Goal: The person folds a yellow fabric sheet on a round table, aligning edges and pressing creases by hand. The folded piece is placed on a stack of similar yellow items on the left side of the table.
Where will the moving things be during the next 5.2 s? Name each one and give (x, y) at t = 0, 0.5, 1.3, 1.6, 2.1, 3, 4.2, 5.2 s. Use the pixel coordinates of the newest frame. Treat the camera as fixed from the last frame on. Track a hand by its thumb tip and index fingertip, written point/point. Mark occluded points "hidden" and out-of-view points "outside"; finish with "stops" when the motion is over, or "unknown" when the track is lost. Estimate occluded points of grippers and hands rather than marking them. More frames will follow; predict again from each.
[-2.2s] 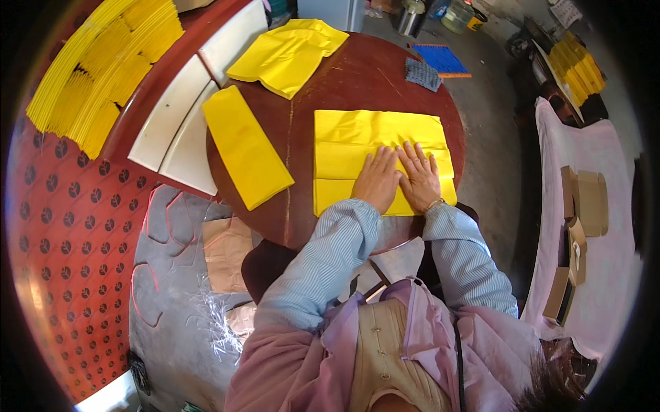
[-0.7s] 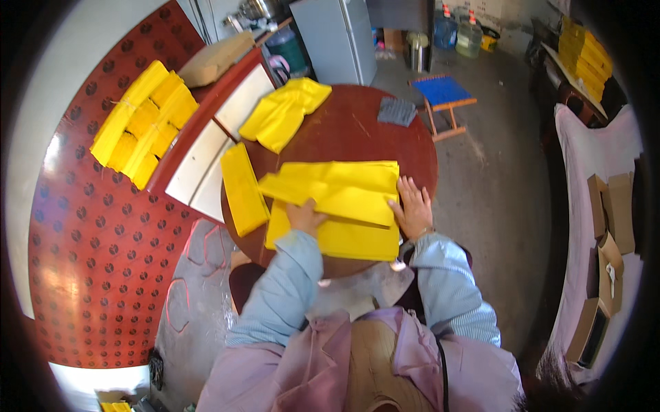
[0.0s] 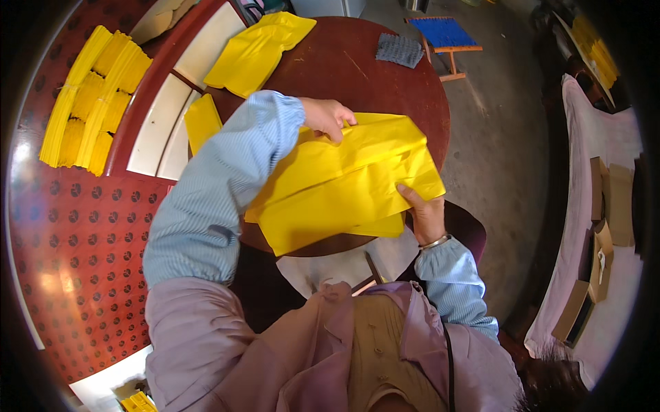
yellow fabric sheet: (342, 180) (337, 184) (344, 190) (347, 192) (347, 177) (346, 172) (347, 172) (340, 158)
left hand: (335, 145)/(352, 135) (364, 178)/(375, 149) (376, 194)/(384, 164) (303, 221)/(312, 196) (294, 235)/(283, 179) (292, 204)/(264, 172) (293, 199)/(271, 168) (345, 166)/(319, 138)
right hand: (400, 187)/(407, 168) (397, 206)/(424, 164) (427, 192)/(406, 179) (428, 196)/(415, 184) (440, 168)/(432, 167) (422, 171)/(428, 150) (426, 168)/(429, 144) (363, 167)/(363, 139)

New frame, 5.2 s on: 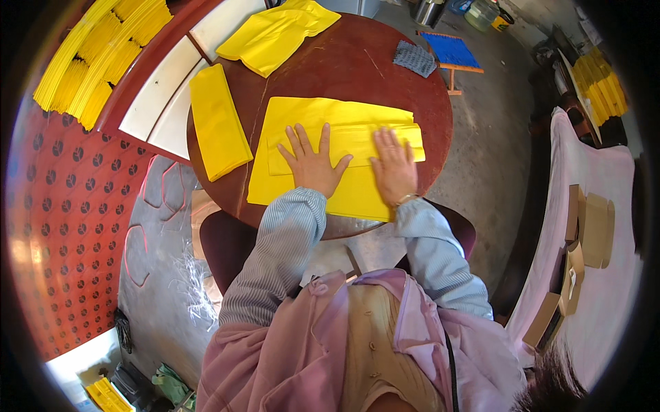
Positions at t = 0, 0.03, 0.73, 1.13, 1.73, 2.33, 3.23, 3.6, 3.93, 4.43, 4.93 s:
yellow fabric sheet: (346, 148) (346, 148) (351, 149) (350, 150) (347, 151) (347, 154) (352, 157) stops
left hand: (350, 157)/(328, 126) (349, 157)/(327, 125) (329, 162)/(326, 133) (321, 166)/(323, 152) (322, 165)/(321, 160) (308, 173)/(307, 164) (299, 179)/(304, 169) (302, 172)/(304, 160) (325, 176)/(347, 168) (310, 183)/(310, 178) (329, 176)/(340, 166)
right hand: (368, 160)/(371, 134) (379, 160)/(384, 134) (376, 158)/(376, 132) (359, 163)/(354, 152) (359, 168)/(356, 158) (380, 177)/(384, 178) (396, 185)/(395, 177) (404, 173)/(406, 170) (399, 176)/(396, 163) (393, 195)/(391, 182) (388, 183)/(384, 171)

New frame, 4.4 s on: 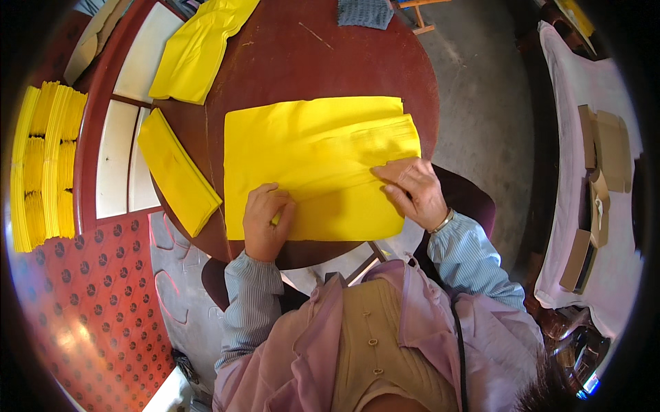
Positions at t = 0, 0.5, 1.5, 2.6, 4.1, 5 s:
left hand: (290, 203)/(287, 200) (306, 189)/(314, 175) (289, 200)/(277, 185) (314, 190)/(303, 176) (310, 201)/(290, 180) (338, 190)/(311, 160)
right hand: (386, 188)/(379, 173) (376, 174)/(366, 163) (387, 168)/(379, 162) (384, 177)/(386, 169) (397, 173)/(402, 170) (352, 173)/(342, 136)

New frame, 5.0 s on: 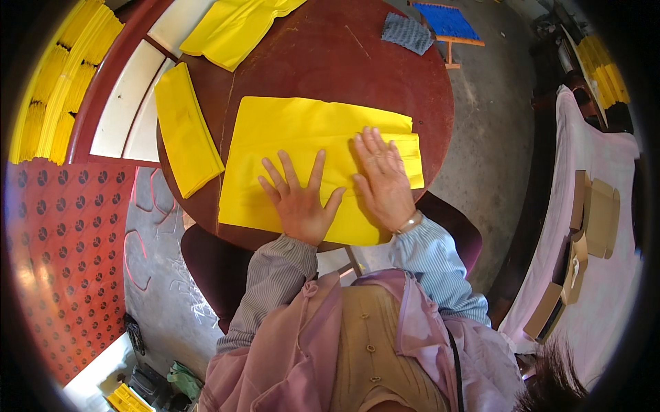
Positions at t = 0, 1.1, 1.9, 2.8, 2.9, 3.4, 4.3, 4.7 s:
yellow fabric sheet: (334, 165) (332, 168) (333, 168) (328, 167) (328, 166) (326, 170) (329, 166) (344, 177)
left hand: (338, 189)/(322, 153) (337, 189)/(318, 152) (342, 181)/(317, 144) (355, 170)/(328, 132) (340, 172)/(308, 135) (302, 179)/(257, 142) (302, 205)/(311, 196) (321, 189)/(327, 177)
right hand: (357, 176)/(359, 139) (379, 197)/(369, 180) (402, 181)/(398, 165) (358, 169)/(365, 135) (359, 169)/(365, 135) (382, 165)/(390, 132) (384, 143)/(387, 131) (407, 166)/(395, 155)

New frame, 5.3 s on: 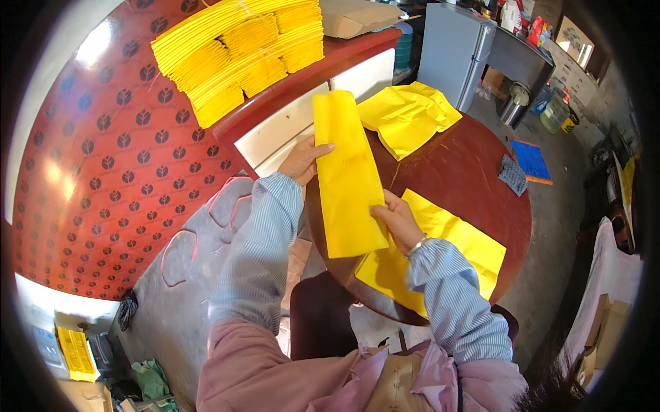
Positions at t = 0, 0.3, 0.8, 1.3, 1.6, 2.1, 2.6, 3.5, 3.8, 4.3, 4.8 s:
yellow fabric sheet: (348, 173) (347, 186) (344, 186) (344, 188) (345, 189) (346, 191) (345, 186) stops
flat stack of yellow fabric sheets: (433, 247) (433, 247) (433, 247) (433, 247) (433, 247) (433, 247) (433, 247) (433, 247) (433, 247) (450, 259) (468, 247)
left hand: (334, 147)/(338, 137) (331, 161)/(331, 159) (327, 162)/(325, 158) (352, 158)/(349, 136) (358, 164)/(350, 141) (359, 145)/(345, 125) (344, 127)/(332, 108) (428, 305)/(440, 275) (445, 296)/(451, 271) outside/(483, 409) (446, 284)/(455, 271)
right hand: (371, 213)/(363, 197) (362, 207)/(360, 203) (360, 207)/(364, 203) (356, 209)/(360, 202) (362, 214)/(368, 191) (333, 256)/(330, 225) (340, 247)/(337, 217) (508, 182)/(511, 175) (512, 184)/(517, 175) (475, 279)/(477, 261) (499, 277)/(501, 267)

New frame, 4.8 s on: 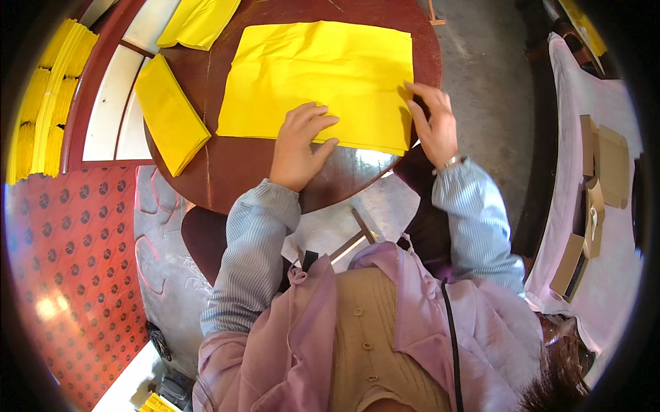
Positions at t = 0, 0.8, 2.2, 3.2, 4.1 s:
left hand: (332, 142)/(332, 122) (350, 156)/(340, 129) (347, 143)/(353, 135) (364, 164)/(361, 139) (266, 149)/(255, 136)
right hand: (411, 104)/(408, 90) (399, 151)/(406, 140) (401, 149)/(409, 137) (402, 155)/(401, 147) (397, 159)/(407, 151)

